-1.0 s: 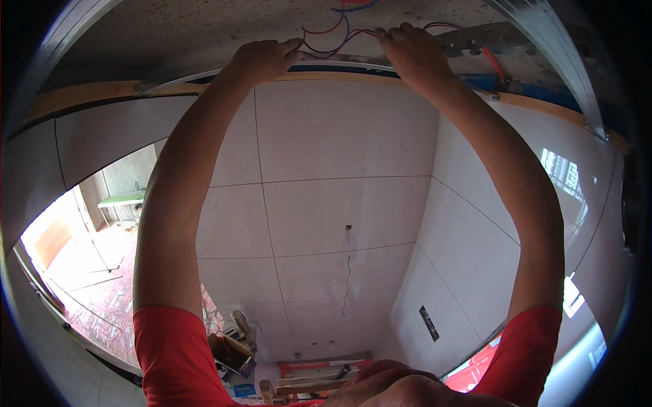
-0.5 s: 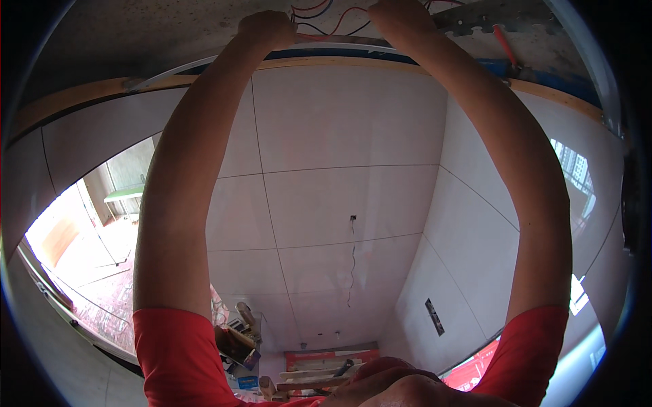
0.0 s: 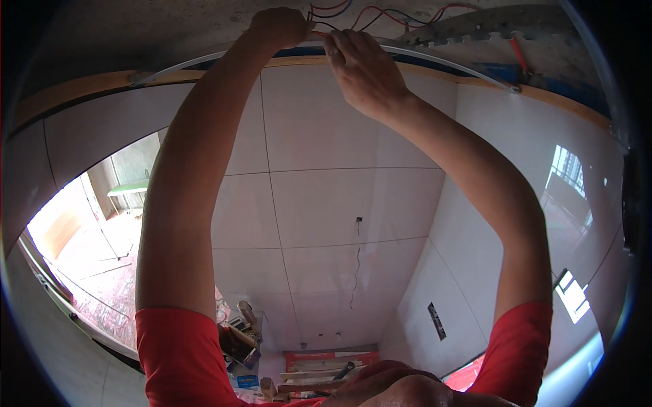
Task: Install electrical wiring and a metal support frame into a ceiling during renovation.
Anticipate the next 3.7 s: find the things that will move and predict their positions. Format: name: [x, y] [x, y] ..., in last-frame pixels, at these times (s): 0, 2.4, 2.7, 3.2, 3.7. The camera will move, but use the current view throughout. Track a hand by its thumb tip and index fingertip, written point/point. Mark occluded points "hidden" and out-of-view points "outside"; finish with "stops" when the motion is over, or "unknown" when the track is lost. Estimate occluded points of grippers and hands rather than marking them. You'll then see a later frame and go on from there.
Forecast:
left hand: [310, 27]/[290, 30] [264, 37]/[260, 29] [265, 39]/[272, 25] [262, 101]/[266, 70] [286, 392]/[284, 385]
right hand: [346, 60]/[338, 43] [325, 37]/[325, 26] [309, 55]/[297, 26] [466, 350]/[470, 340] outside

